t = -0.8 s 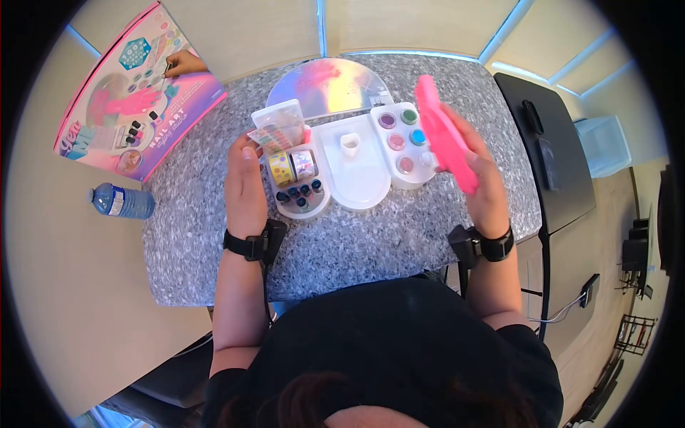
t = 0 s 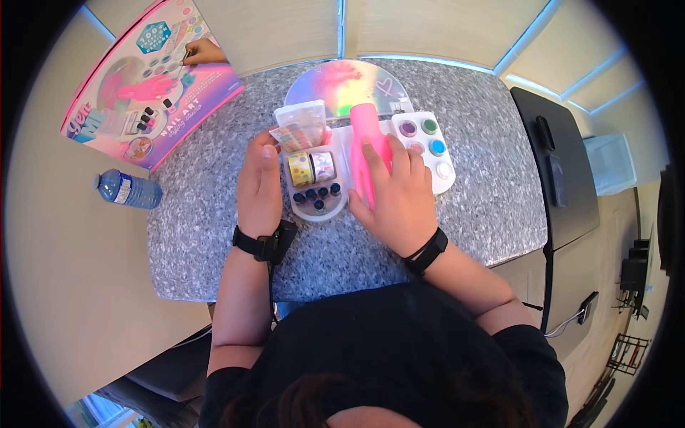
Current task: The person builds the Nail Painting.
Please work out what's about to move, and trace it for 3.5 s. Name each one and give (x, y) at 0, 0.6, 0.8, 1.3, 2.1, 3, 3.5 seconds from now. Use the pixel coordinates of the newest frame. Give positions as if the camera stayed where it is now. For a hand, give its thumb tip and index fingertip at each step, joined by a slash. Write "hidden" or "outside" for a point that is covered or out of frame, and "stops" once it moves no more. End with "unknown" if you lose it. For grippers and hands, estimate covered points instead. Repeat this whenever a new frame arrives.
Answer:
holographic semicircular backdrop panel: (347, 88) (347, 88) (347, 88) (347, 92) (351, 76) (358, 95) (361, 100)
left hand: (266, 144)/(278, 124) (211, 123)/(254, 113) (211, 103)/(259, 100) (255, 111)/(273, 112) (279, 137)/(285, 117) (275, 134)/(282, 123) (260, 130)/(272, 128)
right hand: (355, 191)/(370, 142) (480, 66)/(439, 72) (469, 68)/(428, 79) (460, 73)/(420, 90) (428, 98)/(417, 93) (431, 105)/(423, 100) (441, 108)/(434, 114)

